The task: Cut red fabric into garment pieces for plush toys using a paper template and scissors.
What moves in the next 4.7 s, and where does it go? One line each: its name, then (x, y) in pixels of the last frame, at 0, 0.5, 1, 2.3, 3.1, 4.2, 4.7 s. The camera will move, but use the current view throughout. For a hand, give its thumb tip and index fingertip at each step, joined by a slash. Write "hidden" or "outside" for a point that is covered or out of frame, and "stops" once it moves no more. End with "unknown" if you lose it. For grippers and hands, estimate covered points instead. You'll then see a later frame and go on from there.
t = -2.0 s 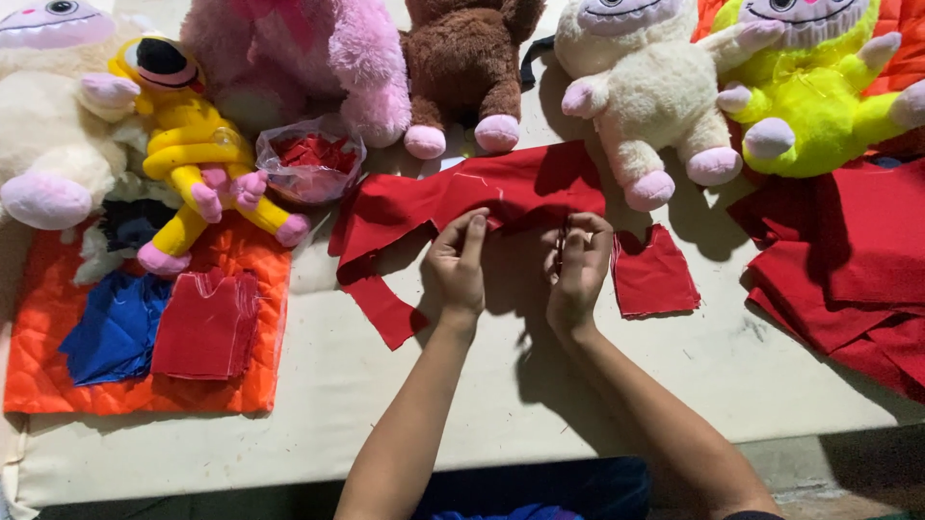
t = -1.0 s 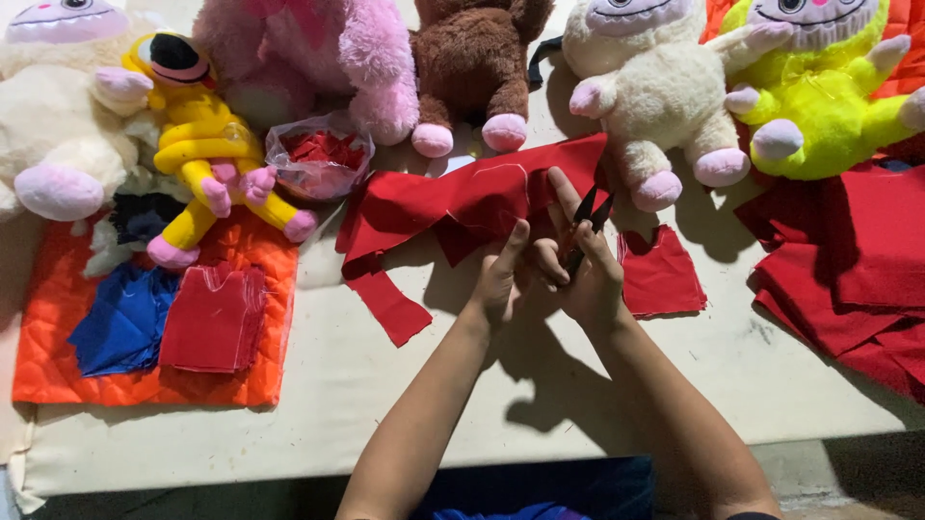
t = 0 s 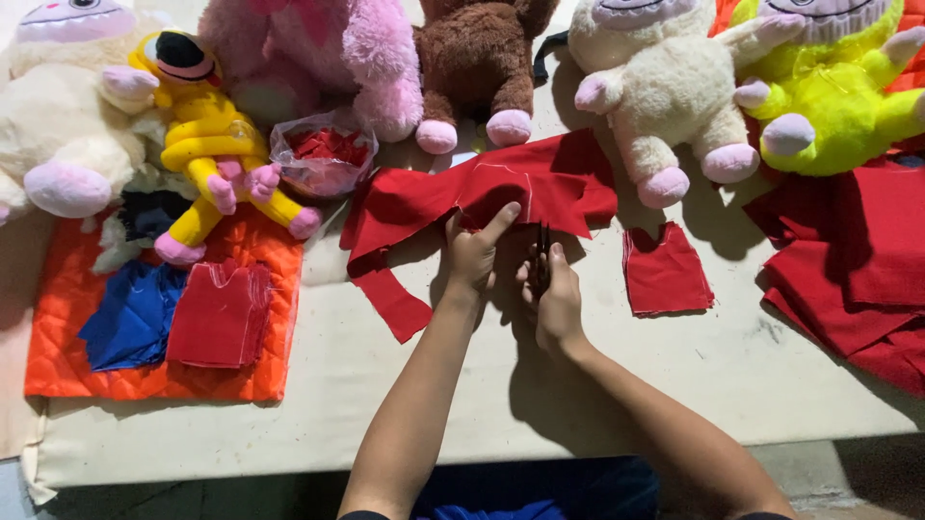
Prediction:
left hand: (525, 206)/(503, 192) (542, 223)/(522, 212) (531, 230)/(512, 212) (542, 214)/(517, 189) (544, 215)/(514, 192) (540, 219)/(512, 202) (544, 227)/(540, 210)
right hand: (558, 244)/(526, 255) (552, 236)/(528, 253) (547, 233)/(531, 256) (554, 227)/(537, 252) (561, 223)/(547, 253) stops

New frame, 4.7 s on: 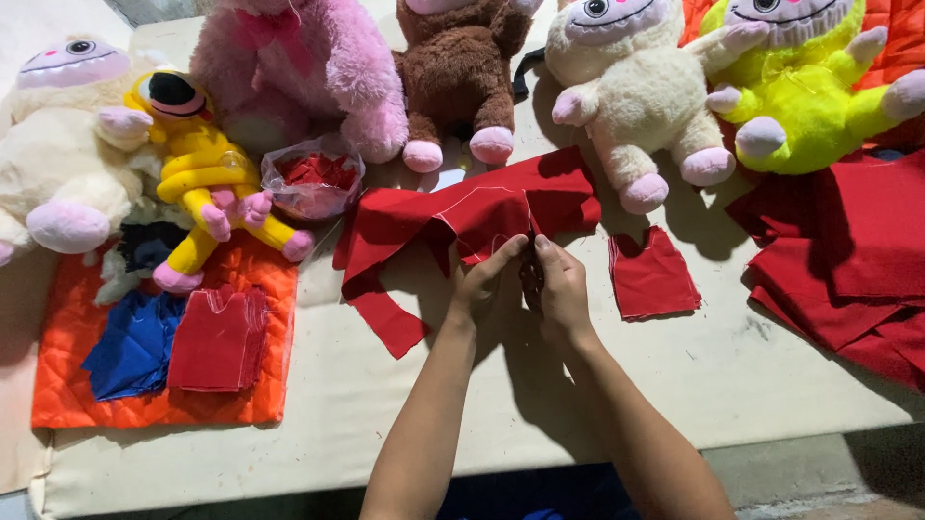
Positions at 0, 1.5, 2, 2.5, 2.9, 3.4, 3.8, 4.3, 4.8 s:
small black thread snips: (530, 257) (545, 266) (547, 250) (603, 213) (640, 210) (535, 247) (536, 249) (542, 249) (544, 242)
left hand: (523, 238)/(519, 222) (509, 230)/(538, 238) (455, 222)/(477, 215) (478, 228)/(477, 213) (522, 238)/(506, 199) (519, 228)/(497, 192) (520, 231)/(497, 194) (530, 236)/(506, 197) (535, 237)/(512, 200)
right hand: (542, 237)/(529, 264) (562, 229)/(526, 244) (546, 214)/(545, 232) (551, 201)/(589, 187) (628, 191)/(658, 166) (542, 226)/(539, 271) (540, 229)/(534, 264) (543, 226)/(543, 264) (549, 224)/(542, 257)

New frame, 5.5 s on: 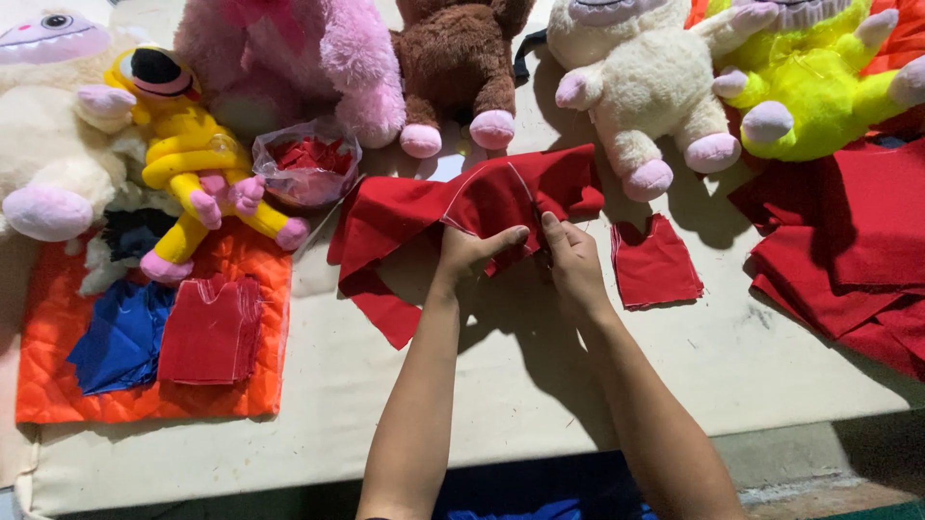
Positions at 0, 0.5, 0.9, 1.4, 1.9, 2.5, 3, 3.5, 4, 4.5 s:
left hand: (528, 230)/(507, 194) (522, 223)/(499, 191) (515, 227)/(493, 192) (512, 226)/(488, 190) (519, 231)/(493, 192) (517, 227)/(488, 187) (526, 235)/(498, 196) (526, 245)/(502, 203) (517, 250)/(494, 207) (519, 254)/(497, 205)
right hand: (550, 213)/(553, 251) (565, 223)/(566, 274) (558, 217)/(562, 264) (555, 205)/(544, 250) (545, 209)/(544, 243) (546, 205)/(539, 250) (543, 207)/(545, 244) stops

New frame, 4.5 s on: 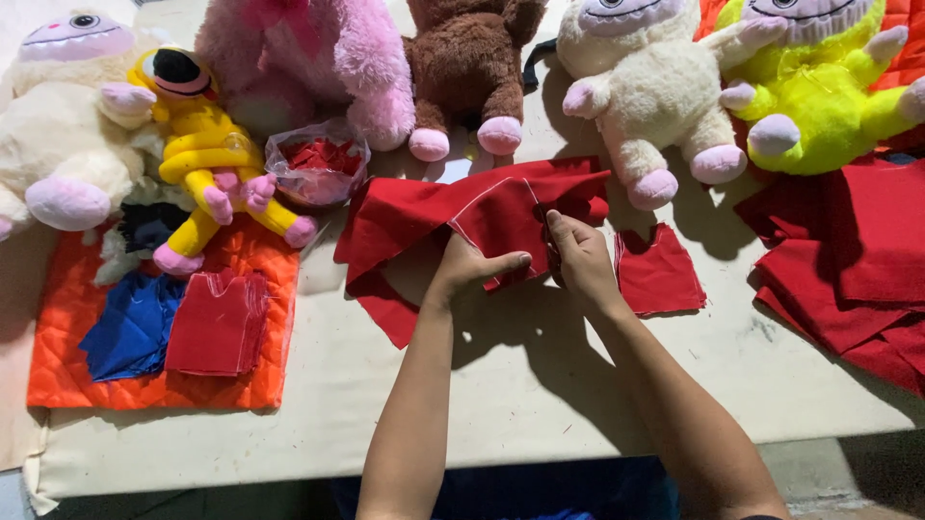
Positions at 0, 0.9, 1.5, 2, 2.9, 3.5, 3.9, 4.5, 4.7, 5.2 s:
left hand: (530, 259)/(509, 210) (532, 269)/(518, 223) (532, 272)/(521, 230) (505, 227)/(494, 210) (517, 216)/(502, 215) (514, 218)/(500, 217) (519, 224)/(500, 218) (526, 231)/(507, 221) (520, 227)/(501, 217) (520, 224)/(501, 222)
right hand: (553, 210)/(555, 247) (551, 210)/(557, 250) (548, 208)/(555, 248) (581, 214)/(566, 240) (548, 217)/(538, 244) (553, 213)/(547, 245) (550, 210)/(546, 241) (561, 209)/(550, 239) (549, 211)/(540, 241) (547, 210)/(537, 232)

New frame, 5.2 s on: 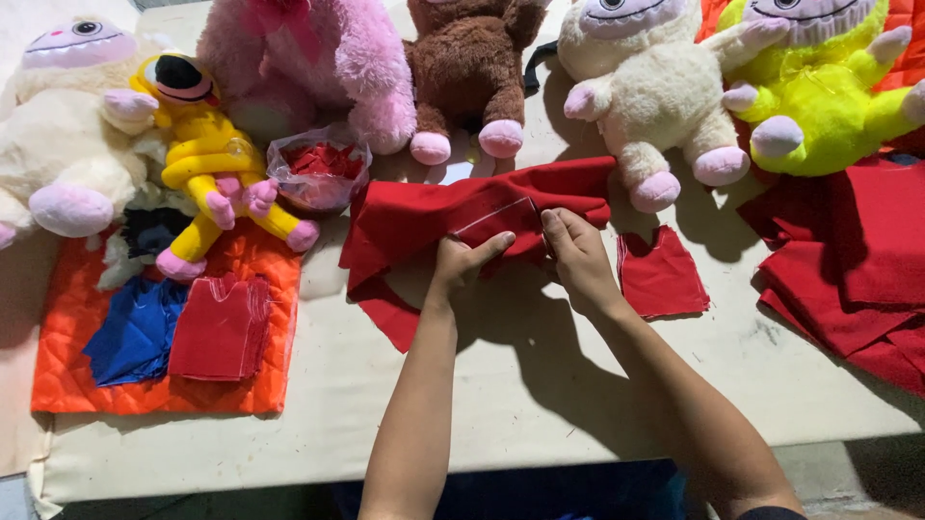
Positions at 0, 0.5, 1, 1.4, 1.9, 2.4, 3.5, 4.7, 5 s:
red fabric with white chalk outline: (473, 215) (473, 216) (474, 216) (472, 218) (462, 233) (490, 184) (485, 212) stops
small black thread snips: (545, 228) (546, 226) (545, 227) (548, 234) (583, 218) (624, 199) (550, 221) (505, 239) (505, 238)
left hand: (522, 224)/(502, 223) (527, 234)/(511, 230) (526, 235)/(510, 226) (515, 232)/(499, 217) (448, 222)/(440, 210) (465, 159)/(451, 189) (454, 226)/(465, 212) (470, 261)/(456, 200) (465, 253)/(448, 188)
right hand: (549, 210)/(539, 232) (551, 207)/(544, 237) (549, 207)/(540, 234) (546, 214)/(539, 239) (530, 230)/(551, 182) (608, 207)/(598, 160) (538, 229)/(528, 207) (510, 231)/(519, 263) (503, 226)/(514, 255)

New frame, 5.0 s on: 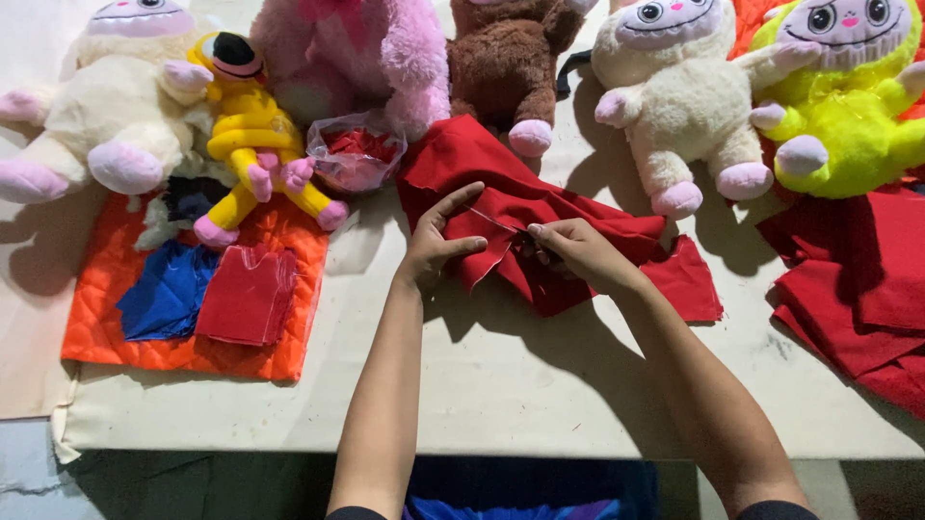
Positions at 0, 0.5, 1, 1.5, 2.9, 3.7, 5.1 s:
small black thread snips: (529, 237) (528, 244) (525, 241) (550, 230) (527, 243) (521, 243) (520, 253)
left hand: (490, 248)/(478, 184) (495, 252)/(480, 186) (490, 232)/(489, 211) (484, 238)/(479, 191) (487, 253)/(480, 189) (495, 264)/(494, 195) (490, 253)/(483, 179)
right hand: (528, 225)/(536, 254) (529, 236)/(532, 261) (522, 231)/(525, 257) (557, 224)/(554, 248) (529, 231)/(538, 259) (523, 234)/(525, 258) (528, 241)/(533, 276)

